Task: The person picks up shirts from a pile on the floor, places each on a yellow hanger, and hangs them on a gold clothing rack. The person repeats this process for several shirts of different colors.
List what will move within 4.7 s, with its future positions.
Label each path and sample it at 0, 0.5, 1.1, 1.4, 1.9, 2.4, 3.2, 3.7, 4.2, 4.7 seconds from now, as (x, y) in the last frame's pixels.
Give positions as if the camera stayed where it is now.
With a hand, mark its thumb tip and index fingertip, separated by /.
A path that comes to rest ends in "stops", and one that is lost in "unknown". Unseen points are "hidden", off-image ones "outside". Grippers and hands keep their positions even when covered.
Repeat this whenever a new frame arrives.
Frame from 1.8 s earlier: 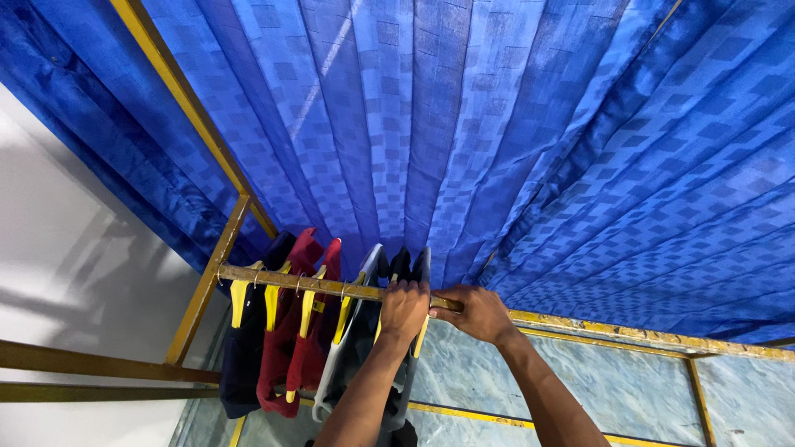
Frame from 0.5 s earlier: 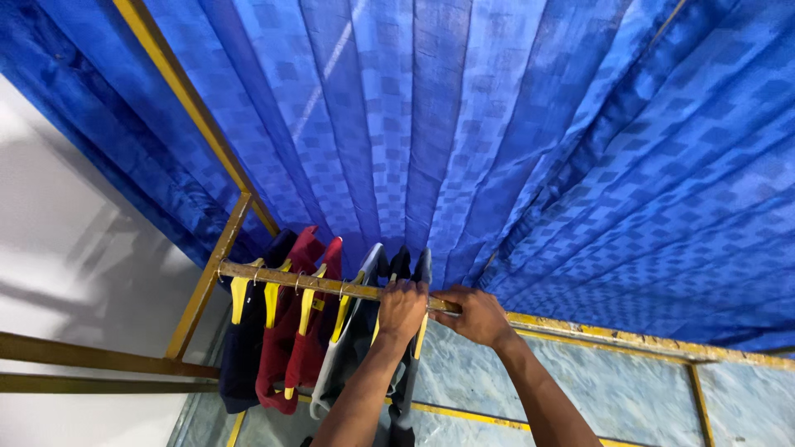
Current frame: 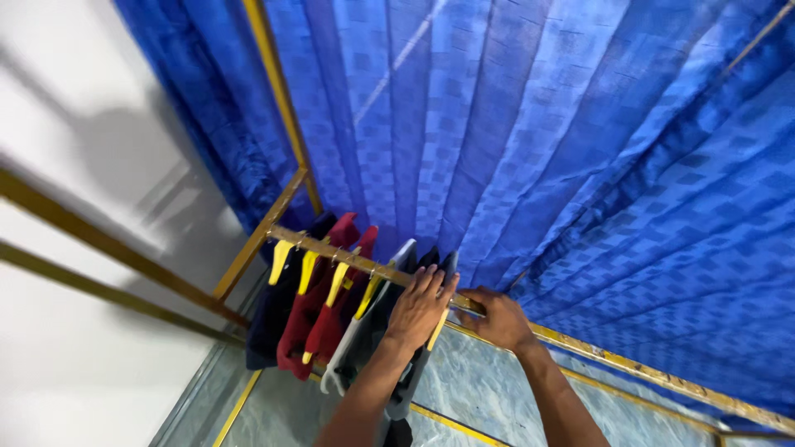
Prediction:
left hand: (444, 300)/(454, 271) (365, 378)/(344, 343) outside outside outside outside outside outside outside outside
right hand: (462, 314)/(462, 293) (442, 339)/(436, 324) outside outside outside outside outside outside outside outside

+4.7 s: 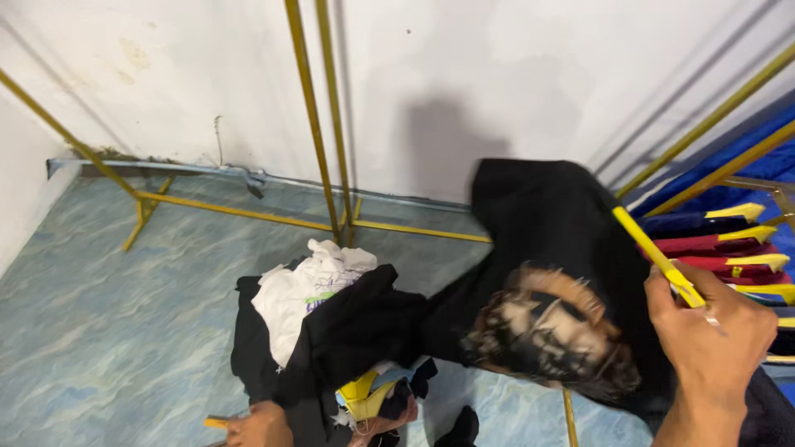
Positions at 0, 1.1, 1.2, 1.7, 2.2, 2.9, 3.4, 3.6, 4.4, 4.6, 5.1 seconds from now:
black printed T-shirt on yellow hanger: (559, 292) (638, 290) (615, 275) (598, 285) (560, 275) (549, 262) (547, 257) (547, 241) (576, 257) (576, 264) (561, 265)
plain black garment: (348, 341) (527, 289) stops
left hand: (248, 397)/(221, 410) (603, 251)/(571, 235) (601, 242)/(564, 231) (571, 236)/(540, 231) (534, 233)/(506, 235) (504, 202)/(487, 189) (573, 231)/(559, 200) (552, 208)/(554, 199) (574, 202)/(554, 199) (578, 215)/(552, 215) (557, 208)/(539, 204)
right hand: (658, 270)/(678, 274) (679, 242)/(676, 256) (699, 220)/(681, 221) (709, 171)/(699, 184) (648, 154)/(664, 189) (590, 216)/(572, 217) (613, 198)/(572, 186) (611, 191)/(577, 183) (652, 185)/(658, 146) (657, 152)/(632, 145) (600, 234)/(587, 211)

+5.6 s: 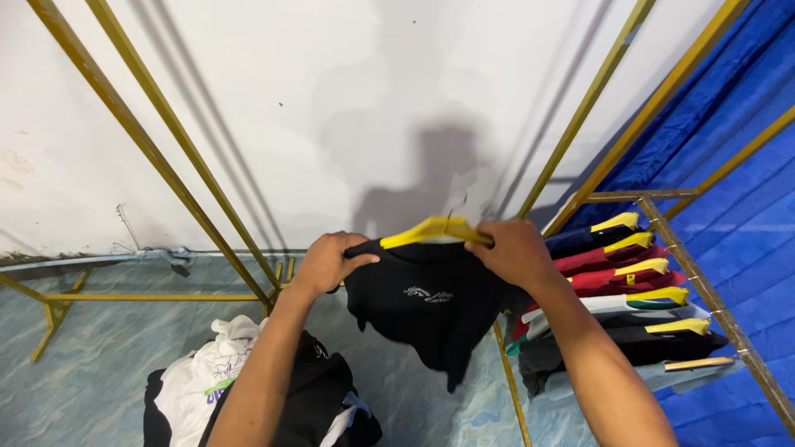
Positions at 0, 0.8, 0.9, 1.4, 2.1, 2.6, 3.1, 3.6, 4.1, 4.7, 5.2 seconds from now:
black printed T-shirt on yellow hanger: (429, 296) (445, 308) (446, 306) (440, 305) (450, 297) (499, 331) (551, 408) outside (570, 446) outside (640, 444)
left hand: (379, 259)/(373, 248) (393, 257)/(388, 249) (397, 251)/(393, 243) (403, 249)/(397, 240) (421, 261)/(415, 246) (427, 296)/(428, 278) (520, 384)/(511, 370) (580, 423)/(568, 418) (612, 439)/(587, 433) (652, 432)/(628, 431) (651, 426)/(643, 428)
right hand: (467, 247)/(483, 240) (501, 276)/(501, 259) (523, 282)/(522, 275) (524, 293)/(524, 258) (528, 273)/(534, 236) (559, 290)/(553, 279) (598, 376)/(584, 353) (623, 414)/(619, 403) (643, 436)/(637, 425) (662, 421)/(649, 424) (672, 417)/(678, 418)

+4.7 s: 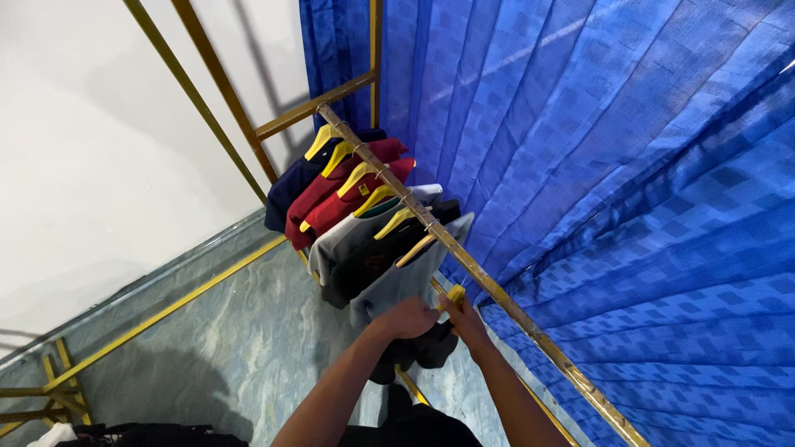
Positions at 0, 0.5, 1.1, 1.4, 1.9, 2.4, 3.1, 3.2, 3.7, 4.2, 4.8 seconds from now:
black printed T-shirt on yellow hanger: (426, 345) (430, 334) (428, 330) (431, 326) (448, 300) (430, 307) (428, 307) (427, 306) (425, 299) (430, 293) (431, 291)
left hand: (438, 315)/(427, 323) (428, 316)/(427, 319) (427, 346)/(428, 323) (432, 343)/(428, 316) (447, 290)/(453, 269) (464, 258)/(468, 233) (454, 255)/(454, 252) stops
right hand: (443, 299)/(445, 302) (443, 295)/(454, 288) (433, 307)/(466, 273) (434, 306)/(467, 277) (440, 296)/(463, 268) (431, 305)/(461, 270) (427, 299)/(444, 273) (425, 298)/(442, 271) (422, 296)/(456, 261) (456, 267)/(467, 260) (453, 269)/(463, 252)

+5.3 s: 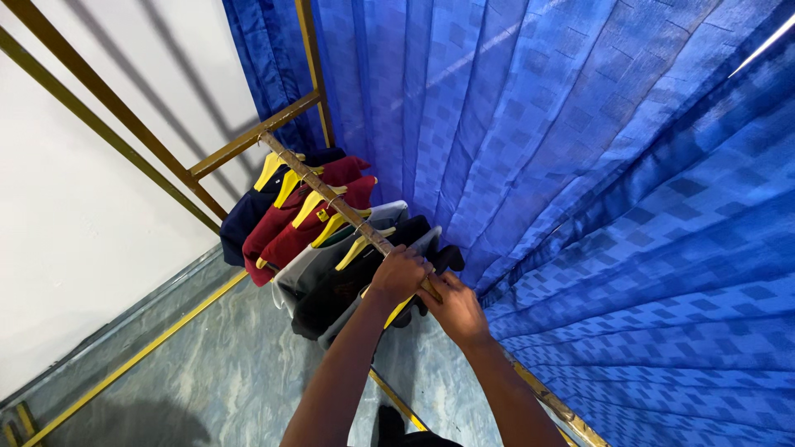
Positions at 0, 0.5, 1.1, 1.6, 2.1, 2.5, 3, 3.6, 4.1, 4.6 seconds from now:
black printed T-shirt on yellow hanger: (401, 315) (404, 316) (405, 327) outside stops
left hand: (425, 275)/(423, 271) (424, 271)/(422, 269) (424, 278)/(449, 247) (400, 350)/(396, 286) (354, 405)/(342, 389) outside/(290, 444) outside outside outside outside
right hand: (420, 293)/(427, 273) (418, 293)/(427, 271) (441, 270)/(439, 272) (436, 271)/(440, 262) (430, 280)/(437, 270) (438, 272)/(446, 260) (346, 332)/(354, 299) outside outside outside

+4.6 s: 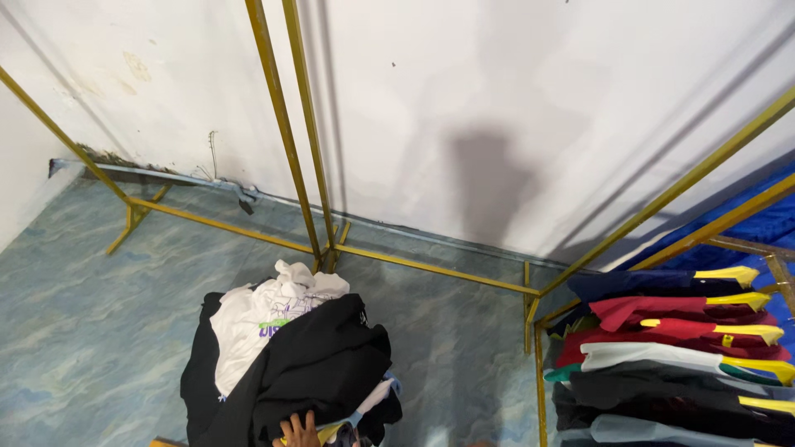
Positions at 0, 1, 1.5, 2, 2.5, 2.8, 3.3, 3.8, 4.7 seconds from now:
plain black garment: (304, 370) (297, 356) (305, 358) (307, 354) (395, 397) (436, 381) (393, 367) (406, 367) (441, 332)
left hand: (311, 413)/(308, 395) (316, 379)/(312, 378) (320, 411)/(307, 395) (312, 386)/(304, 364) (452, 424)/(436, 419) (457, 438)/(449, 442) (341, 331)/(370, 324) (388, 341)/(396, 338) (391, 312)/(391, 311)
right hand: outside outside outside outside/(475, 446) (450, 382)/(425, 393) (474, 349)/(443, 354) (453, 371)/(427, 390) (419, 385)/(420, 360) (508, 320)/(512, 305)

